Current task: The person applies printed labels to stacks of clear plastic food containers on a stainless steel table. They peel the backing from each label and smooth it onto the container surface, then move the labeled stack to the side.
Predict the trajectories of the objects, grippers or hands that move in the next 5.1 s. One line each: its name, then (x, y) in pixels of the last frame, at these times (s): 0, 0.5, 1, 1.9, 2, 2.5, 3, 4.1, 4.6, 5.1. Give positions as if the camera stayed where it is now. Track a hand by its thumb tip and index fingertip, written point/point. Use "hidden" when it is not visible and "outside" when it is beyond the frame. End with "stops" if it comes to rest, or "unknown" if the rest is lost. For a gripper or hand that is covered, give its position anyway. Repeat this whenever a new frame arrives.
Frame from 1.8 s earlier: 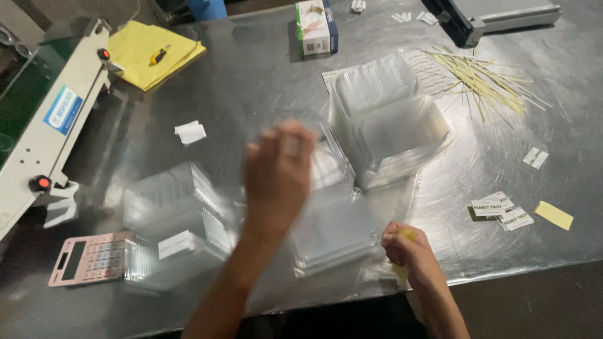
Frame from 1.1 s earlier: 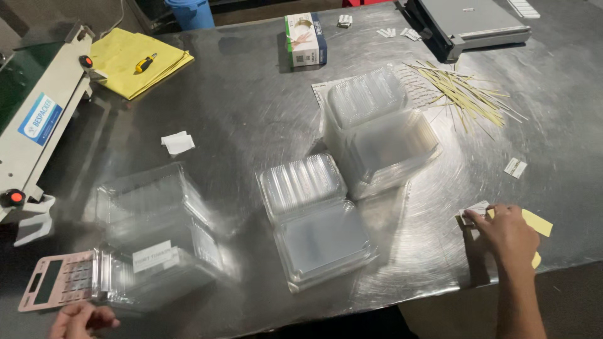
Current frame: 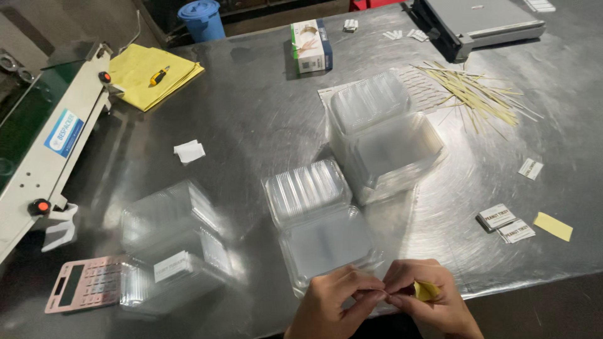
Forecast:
clear plastic clamshell container: (316, 219) (316, 219) (316, 219) (316, 219) (316, 219) (316, 219) (316, 219) (316, 219) (314, 217) (169, 197)
white printed Peanut Tikoy label: (384, 294) hidden hidden hidden hidden (365, 299) (335, 264) (316, 248) (306, 243) (151, 195)
bunch of yellow backing papers: (426, 291) (401, 285) (388, 268) (385, 283) (386, 282) (402, 272) (366, 250) (347, 235) (413, 241) (507, 212)
left hand: (379, 295)/(376, 287) (372, 287)/(372, 279) (361, 276)/(359, 268) (364, 308)/(364, 301) (363, 311)/(363, 304) (341, 306)/(339, 306) (332, 255)/(334, 245) (309, 255)/(300, 258) (381, 272)/(362, 224) (101, 173)/(105, 179)
right hand: (391, 299)/(390, 294) (384, 287)/(389, 281) (372, 275)/(375, 270) (371, 297)/(354, 279) (373, 295)/(358, 275) (418, 252)/(405, 247) (344, 256)/(348, 244) (329, 237)/(350, 237) (392, 242)/(392, 241) (489, 210)/(504, 207)

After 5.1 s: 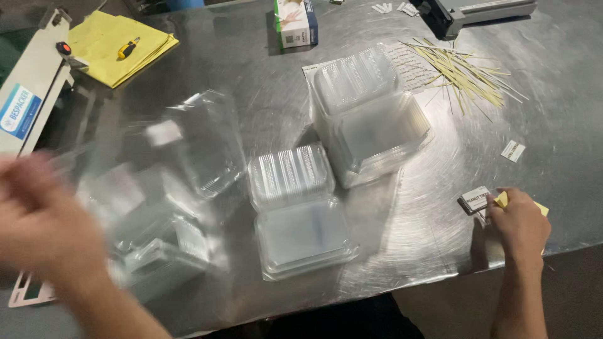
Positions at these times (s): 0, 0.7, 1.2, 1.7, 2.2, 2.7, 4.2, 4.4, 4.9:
clear plastic clamshell container: (146, 188) (143, 231) stops
white printed Peanut Tikoy label: (115, 191) (144, 256) stops
white printed Peanut Tikoy label: (476, 198) (485, 201) (436, 227) (352, 273) (350, 278) hidden (387, 289) (400, 297) (316, 264)
bunch of yellow backing papers: (502, 200) (503, 199) (481, 235) (392, 269) (374, 282) (377, 269) (420, 273) (440, 278) (360, 250)
left hand: (68, 161)/(75, 167) (66, 299)/(60, 309) (216, 276)/(211, 263) (347, 274)/(345, 264) (348, 276)/(346, 268) (343, 274)/(347, 263) (385, 304)/(382, 299) (376, 303)/(369, 294) (316, 255)/(316, 242)
right hand: (485, 197)/(500, 194) (486, 201)/(507, 200) (460, 228)/(459, 225) (360, 277)/(358, 273) (356, 279)/(359, 269) (362, 273)/(357, 267) (419, 278)/(412, 279) (459, 257)/(450, 258) (330, 254)/(331, 241)

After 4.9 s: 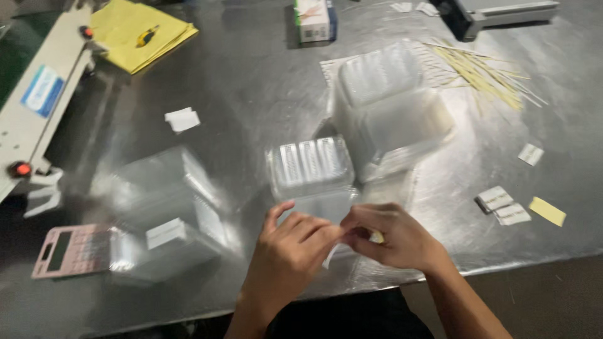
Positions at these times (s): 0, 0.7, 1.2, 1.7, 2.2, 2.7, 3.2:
white printed Peanut Tikoy label: (334, 250) (329, 223) (327, 227) (331, 225) (324, 226) (318, 221) (311, 216)
bunch of yellow backing papers: (377, 236) (348, 216) (340, 221) (352, 212) (363, 213) (403, 237) (398, 247)
left hand: (336, 239)/(337, 226) (306, 235)/(300, 241) (306, 237)/(298, 240) (313, 228)/(314, 213) (310, 224)/(307, 210) (380, 248)/(369, 201) (386, 243)/(382, 220)
right hand: (347, 240)/(348, 228) (333, 213)/(345, 214) (329, 217)/(344, 217) (333, 211)/(350, 207) (337, 214)/(357, 211) (387, 226)/(382, 225) (383, 234)/(379, 234)

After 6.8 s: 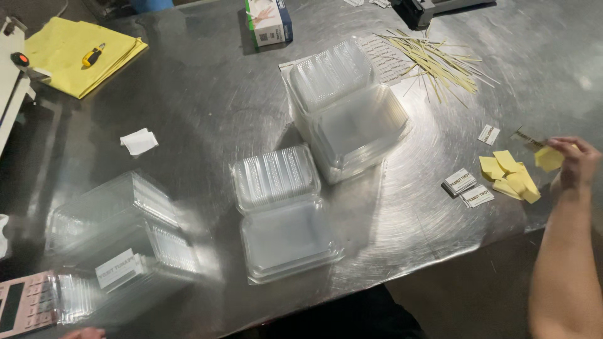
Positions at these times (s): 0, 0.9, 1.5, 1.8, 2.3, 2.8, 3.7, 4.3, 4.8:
white printed Peanut Tikoy label: (529, 140) (542, 130) (547, 124) (541, 123) (557, 123) (358, 266) (345, 259) (337, 265) (341, 276)
right hand: (545, 134)/(547, 127) (552, 139)/(562, 137) (558, 133)/(567, 127) (554, 134)/(564, 130) (561, 132)/(573, 127) (390, 270)/(385, 263) (361, 267)/(356, 259) (343, 261)/(340, 252) (355, 275)/(355, 271)

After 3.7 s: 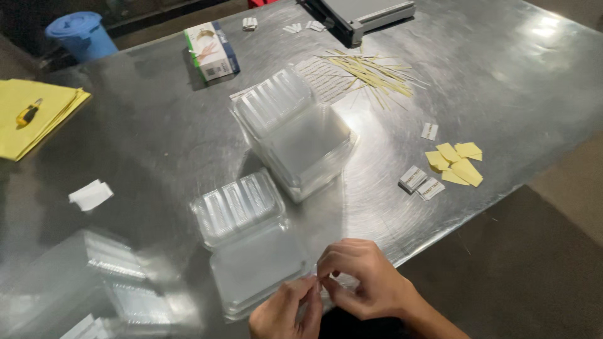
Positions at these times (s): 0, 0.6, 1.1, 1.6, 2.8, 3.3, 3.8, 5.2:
clear plastic clamshell container: (251, 241) (251, 241) (251, 241) (251, 241) (251, 241) (251, 241) (251, 239) (70, 317)
white printed Peanut Tikoy label: (317, 280) (316, 284) (320, 294) (326, 305) (269, 263) (272, 259) hidden outside
single yellow backing paper: hidden hidden hidden (294, 311) hidden hidden (321, 254) hidden
left hand: (316, 284)/(313, 277) (305, 288)/(298, 286) (313, 307)/(312, 293) (305, 323)/(299, 322) (246, 269)/(239, 279) (258, 264)/(245, 256) (320, 270)/(288, 220) outside
right hand: (333, 285)/(326, 278) (315, 282)/(311, 274) (330, 294)/(329, 290) (337, 269)/(329, 272) (267, 252)/(282, 248) (269, 258)/(292, 247) (320, 247)/(315, 248) unknown

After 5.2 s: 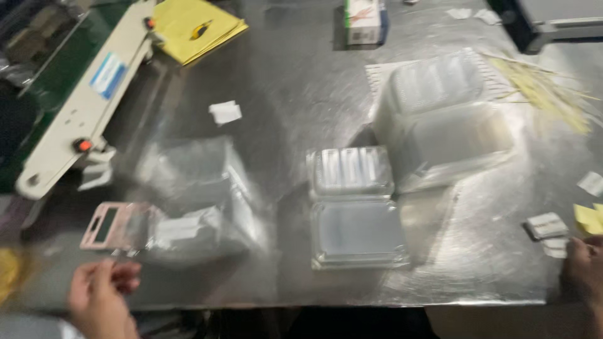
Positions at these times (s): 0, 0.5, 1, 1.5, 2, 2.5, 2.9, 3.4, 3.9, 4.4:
white printed Peanut Tikoy label: hidden hidden (557, 231) (530, 231) (506, 256) (477, 258) (438, 246) (421, 261) (409, 264) (417, 262)
white printed Peanut Tikoy label: hidden hidden hidden hidden hidden (486, 257) (494, 240) stops

